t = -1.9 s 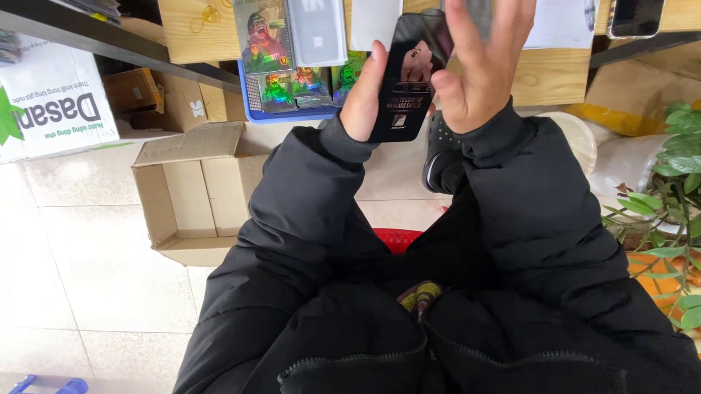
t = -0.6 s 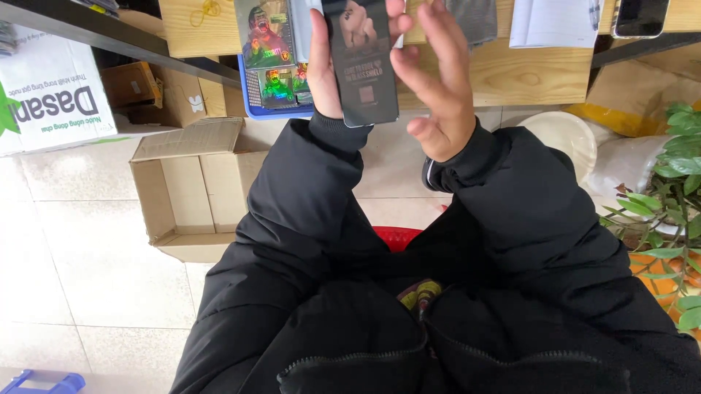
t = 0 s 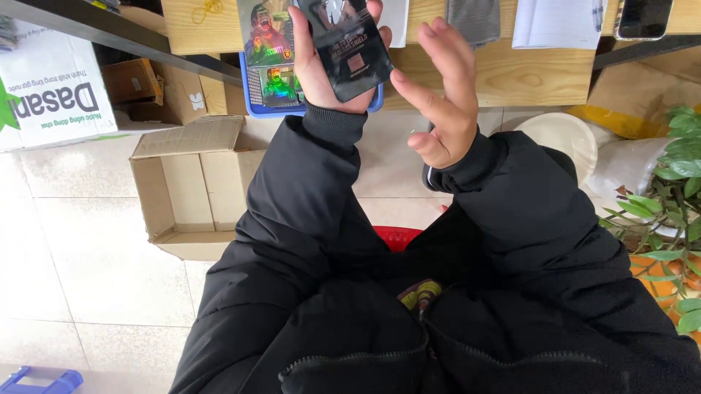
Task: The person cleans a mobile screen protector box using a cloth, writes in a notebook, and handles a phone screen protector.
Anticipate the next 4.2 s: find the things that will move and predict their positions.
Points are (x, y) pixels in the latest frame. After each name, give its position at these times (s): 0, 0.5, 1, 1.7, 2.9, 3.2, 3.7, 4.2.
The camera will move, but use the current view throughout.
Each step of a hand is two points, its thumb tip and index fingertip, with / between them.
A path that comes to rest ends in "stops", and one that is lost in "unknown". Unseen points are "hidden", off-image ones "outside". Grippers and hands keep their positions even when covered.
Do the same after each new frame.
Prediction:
black glass screen protector: (344, 33) (364, 24) (369, 28) (358, 22) (382, 58) (412, 72) (427, 88) (412, 77)
left hand: (291, 11)/(341, 3) (300, 11)/outside (306, 14)/(358, 5) (296, 14)/outside (374, 31)/(375, 7) (405, 60)/(411, 1) (447, 97)/(447, 25) (420, 60)/outside
right hand: (422, 145)/(389, 74) (412, 136)/(395, 69) (408, 150)/(384, 89) (435, 118)/(418, 51) (409, 167)/(377, 109) (440, 137)/(403, 77) (458, 113)/(431, 57) (405, 131)/(441, 32)

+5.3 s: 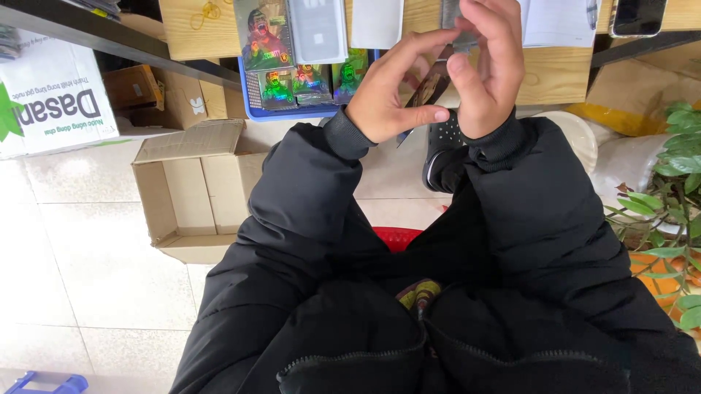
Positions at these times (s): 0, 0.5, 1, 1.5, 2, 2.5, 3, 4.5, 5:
black glass screen protector: (427, 90) (433, 87) (422, 80) (408, 70) (404, 69) (389, 66) (365, 56) (393, 44) (395, 42)
left hand: (452, 114)/(452, 36) (445, 111)/(447, 34) (434, 91)/(435, 25) (385, 53)/(416, 18) (372, 37)/(412, 9) (347, 23)/(377, 49) (305, 18)/outside (320, 18)/(323, 8) (323, 18)/(325, 5)
right hand: (457, 55)/(461, 6) (480, 32)/(471, 5) (462, 68)/(437, 13) (461, 63)/(451, 2) (456, 70)/(446, 4) (436, 79)/(418, 21) (376, 137)/(419, 30) (416, 85)/(468, 30) (419, 81)/(471, 37)

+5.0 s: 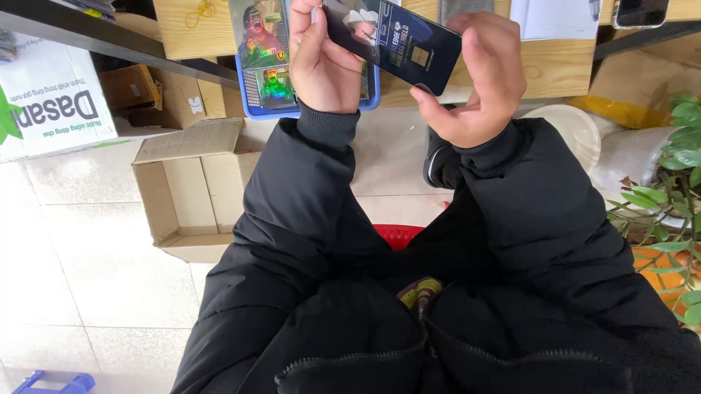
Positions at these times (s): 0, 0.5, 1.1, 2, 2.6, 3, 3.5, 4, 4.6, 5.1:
black glass screen protector: (391, 38) (397, 35) (411, 37) (410, 36) (411, 36) (412, 35) (413, 34) (382, 27) (363, 50) (406, 67)
left hand: (318, 14)/(320, 1) (324, 14)/(323, 3) (344, 19)/(347, 3) (336, 20)/outside (337, 18)/outside (338, 19)/outside (340, 19)/outside (299, 32)/outside (314, 15)/(399, 16) (375, 34)/(424, 5)
right hand: (416, 78)/(469, 32) (422, 76)/(475, 24) (426, 81)/(489, 21) (431, 75)/(495, 20) (431, 72)/(496, 20) (431, 73)/(497, 20) (431, 73)/(498, 17) (402, 73)/(452, 15) (375, 166)/(345, 109) (421, 110)/(411, 31)

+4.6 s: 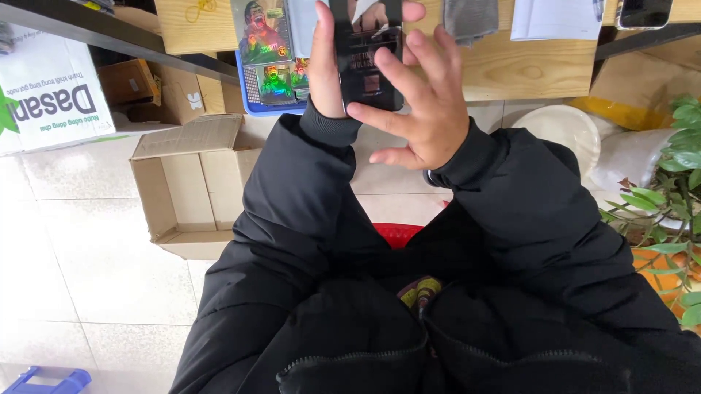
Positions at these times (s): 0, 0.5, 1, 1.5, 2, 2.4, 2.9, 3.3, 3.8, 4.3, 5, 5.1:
black glass screen protector: (368, 46) (411, 64) (410, 67) (420, 76) (434, 52) (446, 52) (460, 73) (460, 70) (466, 55) (469, 39) (457, 40) (456, 38)
left hand: (318, 10)/(405, 12) (381, 30)/(431, 1) (379, 32)/(433, 4) (394, 53)/(454, 12) (425, 68)/outside (463, 97)/(422, 6) (432, 76)/(431, 18) (420, 64)/(432, 4) (425, 75)/outside (422, 80)/(401, 4) (409, 75)/(375, 12) (406, 69)/(378, 5)
right hand: (378, 164)/(349, 106) (426, 108)/(417, 27) (404, 142)/(374, 74) (455, 87)/(475, 1) (466, 55)/outside (487, 54)/outside (530, 19)/(449, 15) (521, 2)/(430, 27) (535, 9)/outside (519, 75)/outside (491, 81)/outside (491, 79)/outside

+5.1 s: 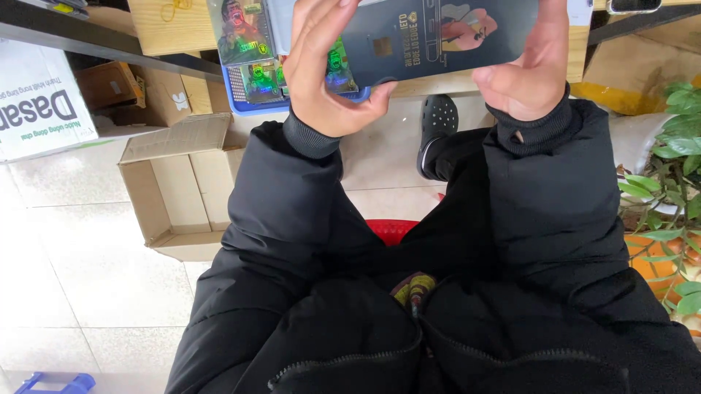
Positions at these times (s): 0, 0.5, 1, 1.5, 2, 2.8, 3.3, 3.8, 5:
black glass screen protector: (438, 34) (436, 33) (436, 21) (435, 19) (433, 18) stops
left hand: (387, 69)/(352, 4) (388, 72)/(348, 9) (390, 57)/outside (407, 55)/outside (399, 55)/outside (400, 57)/outside (397, 55)/outside stops
right hand: (477, 74)/outside (472, 68)/outside (469, 60)/outside (466, 58)/outside (462, 61)/outside (464, 60)/outside (460, 60)/outside (460, 63)/outside (458, 56)/outside

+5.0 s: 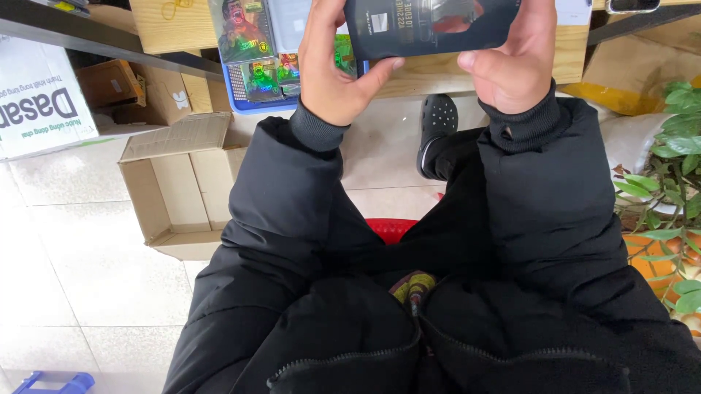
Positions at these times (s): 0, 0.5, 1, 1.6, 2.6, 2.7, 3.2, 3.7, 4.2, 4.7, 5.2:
black glass screen protector: (430, 14) (428, 15) (443, 41) (445, 53) (445, 51) (445, 51) (444, 47) (431, 66) (436, 68) (434, 67) (429, 68)
left hand: (395, 53)/outside (404, 57)/outside (399, 68)/(467, 72) (398, 72)/(461, 58) (397, 71)/(461, 82) (394, 66)/(457, 59) (357, 27)/(390, 22) (364, 19)/(379, 28) (372, 22)/(383, 34) (364, 22)/(377, 28) (355, 19)/(377, 15)
right hand: (459, 55)/outside (470, 43)/outside (516, 14)/outside (493, 35)/(395, 39) (488, 52)/(421, 26) (490, 56)/(416, 24) (478, 39)/outside (449, 30)/(406, 54) (444, 28)/(410, 56) (436, 27)/(405, 60) (434, 23)/(388, 64)

